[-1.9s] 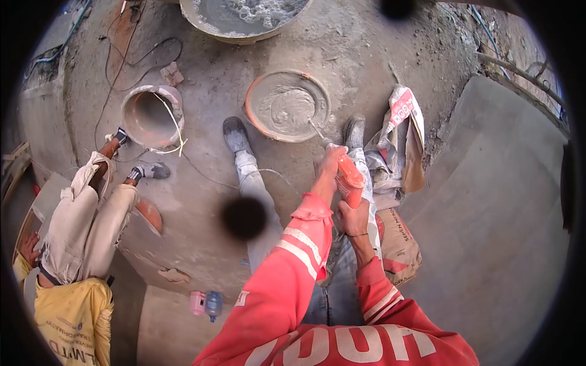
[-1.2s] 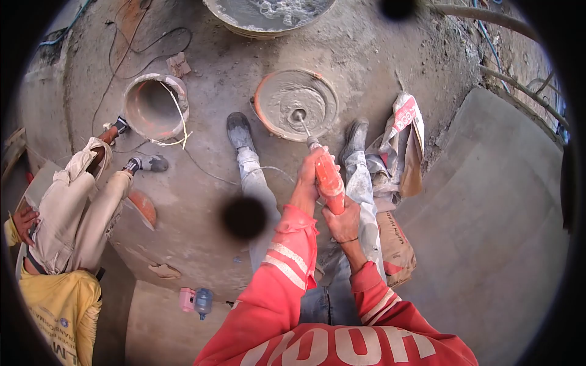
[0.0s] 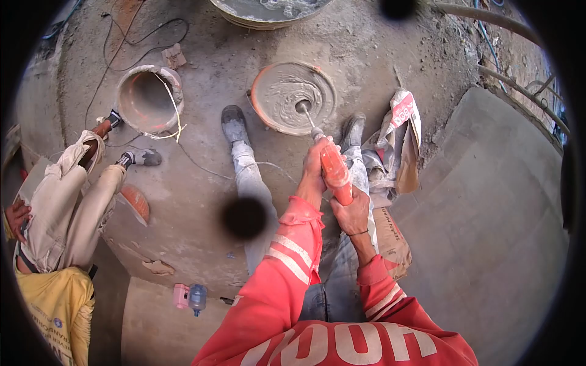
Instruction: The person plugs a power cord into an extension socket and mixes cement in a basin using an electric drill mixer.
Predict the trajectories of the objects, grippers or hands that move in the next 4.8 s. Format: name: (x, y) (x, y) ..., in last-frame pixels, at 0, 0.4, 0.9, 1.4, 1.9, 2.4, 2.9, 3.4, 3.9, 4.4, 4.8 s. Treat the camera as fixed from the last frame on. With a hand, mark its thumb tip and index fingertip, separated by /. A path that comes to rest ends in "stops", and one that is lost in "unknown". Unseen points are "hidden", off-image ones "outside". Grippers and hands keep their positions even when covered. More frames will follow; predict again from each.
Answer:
orange electric drill mixer: (332, 165) (334, 163) (339, 164) (345, 179) (336, 187) (324, 186) (307, 174) (302, 169) (331, 167) (349, 173) (357, 177)
left hand: (326, 137)/(330, 143) (326, 134)/(333, 138) (330, 135)/(338, 140) (341, 153)/(343, 156) (334, 162)/(335, 164) (319, 162)/(326, 165) (298, 148)/(308, 151) (294, 142)/(306, 145) (325, 140)/(323, 142) (351, 153)/(347, 157) (359, 159)/(353, 163)
right hand: (334, 199)/(338, 189) (337, 196)/(341, 186) (342, 196)/(346, 186) (343, 209)/(347, 203) (334, 216)/(338, 206) (325, 216)/(329, 204) (311, 203)/(316, 194) (308, 199)/(314, 190) (324, 199)/(325, 199) (348, 197)/(344, 194) (354, 199)/(350, 198)

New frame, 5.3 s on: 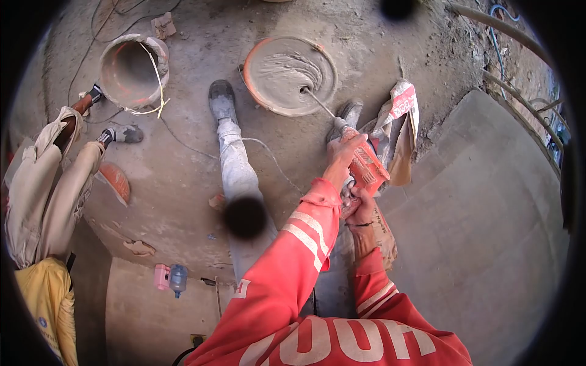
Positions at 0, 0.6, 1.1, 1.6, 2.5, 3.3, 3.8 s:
orange electric drill mixer: (363, 160) (314, 121) (319, 119) (353, 133) (344, 120) (306, 127) (328, 134)
left hand: (364, 135)/(359, 138) (304, 86)/(313, 96) (305, 84)/(314, 92) (346, 100)/(349, 110) (336, 85)/(342, 95) (295, 90)/(314, 101) (314, 99)/(324, 109)
right hand: (355, 189)/(351, 187) (315, 169)/(322, 163) (326, 161)/(333, 152) (350, 171)/(356, 170) (345, 163)/(349, 153) (314, 171)/(318, 158) (337, 173)/(341, 161)

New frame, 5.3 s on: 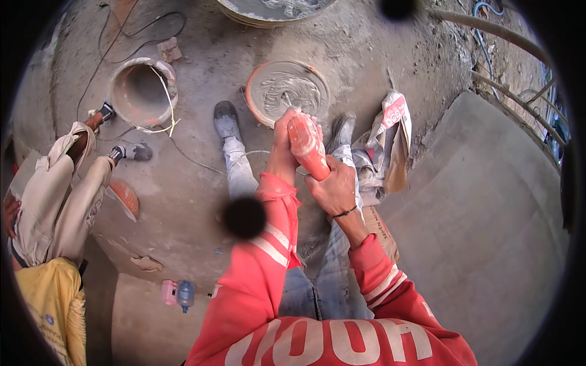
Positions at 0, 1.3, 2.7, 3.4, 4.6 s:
orange electric drill mixer: (304, 140) (321, 159) (333, 179) (325, 183) (348, 142)
left hand: (298, 110)/(308, 120) (311, 129)/(319, 137) (330, 151)/(332, 155) (318, 157)/(323, 160) (340, 112)/(342, 119)
right hand: (312, 176)/(318, 166) (329, 191)/(334, 182) (331, 209)/(334, 203) (325, 213)/(328, 199) (348, 173)/(353, 171)

